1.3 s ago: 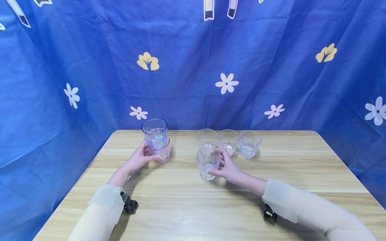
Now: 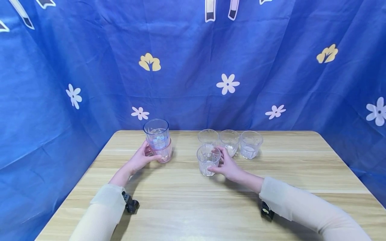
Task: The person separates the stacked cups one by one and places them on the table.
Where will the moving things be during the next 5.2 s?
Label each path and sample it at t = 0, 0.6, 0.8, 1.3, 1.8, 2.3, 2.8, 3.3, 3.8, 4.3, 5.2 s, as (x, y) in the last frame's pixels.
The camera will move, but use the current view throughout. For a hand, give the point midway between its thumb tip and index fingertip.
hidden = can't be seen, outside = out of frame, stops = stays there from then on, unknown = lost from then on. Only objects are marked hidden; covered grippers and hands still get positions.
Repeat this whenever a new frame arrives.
blue plastic cup: (157, 135) (157, 135) (157, 135) (157, 135) (157, 135) (157, 135) (156, 135) (157, 134) (159, 124) (168, 118) (221, 124)
right hand: (202, 158) (207, 146) (201, 136) (170, 133) (156, 128) (153, 129) (149, 129) (149, 128) (152, 120) (163, 112) (216, 120)

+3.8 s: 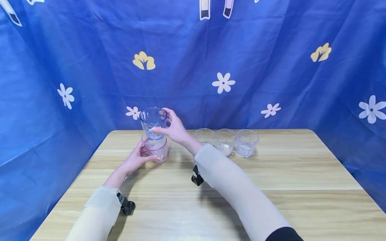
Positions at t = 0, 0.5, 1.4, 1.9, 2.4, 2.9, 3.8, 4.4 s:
blue plastic cup: (154, 124) (163, 117) (216, 123) (232, 140) (235, 153) (231, 159) stops
right hand: (147, 119) (158, 111) (212, 119) (228, 137) (230, 150) (226, 156) stops

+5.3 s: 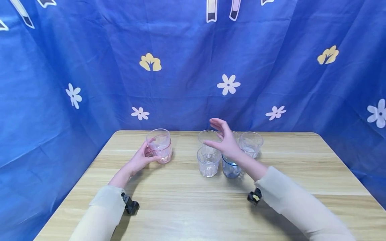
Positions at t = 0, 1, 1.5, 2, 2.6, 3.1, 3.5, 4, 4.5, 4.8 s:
clear plastic cup: (159, 143) (159, 143) (159, 143) (159, 143) (159, 143) (159, 143) (159, 139) (163, 127) (177, 126) (190, 130)
right hand: (199, 130) (157, 135) (154, 136) (152, 136) (150, 138) (151, 137) (151, 133) (155, 123) (170, 121) (184, 124)

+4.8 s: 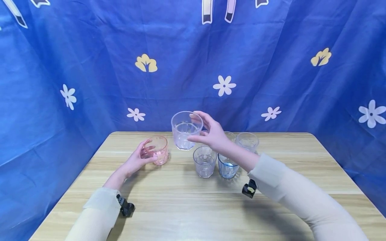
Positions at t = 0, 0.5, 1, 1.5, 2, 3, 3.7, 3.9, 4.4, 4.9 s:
clear plastic cup: (186, 131) (219, 134) (256, 137) (273, 147) (262, 163) (257, 165) stops
pink plastic cup: (157, 151) (157, 151) (157, 151) (157, 151) (157, 151) (157, 151) (161, 154) (166, 162) (179, 174) (196, 187)
left hand: (142, 149) (142, 149) (142, 149) (142, 149) (142, 149) (143, 149) (146, 153) (151, 162) (166, 176) (183, 186)
right hand: (180, 125) (215, 129) (253, 133) (271, 145) (258, 159) (251, 162) stops

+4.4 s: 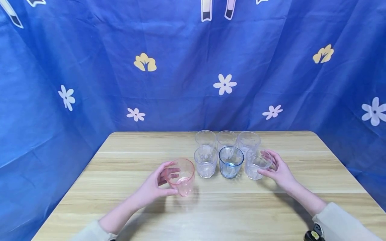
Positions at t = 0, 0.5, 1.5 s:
pink plastic cup: (181, 177) (198, 189) (207, 186)
left hand: (167, 177) (184, 187) (195, 185)

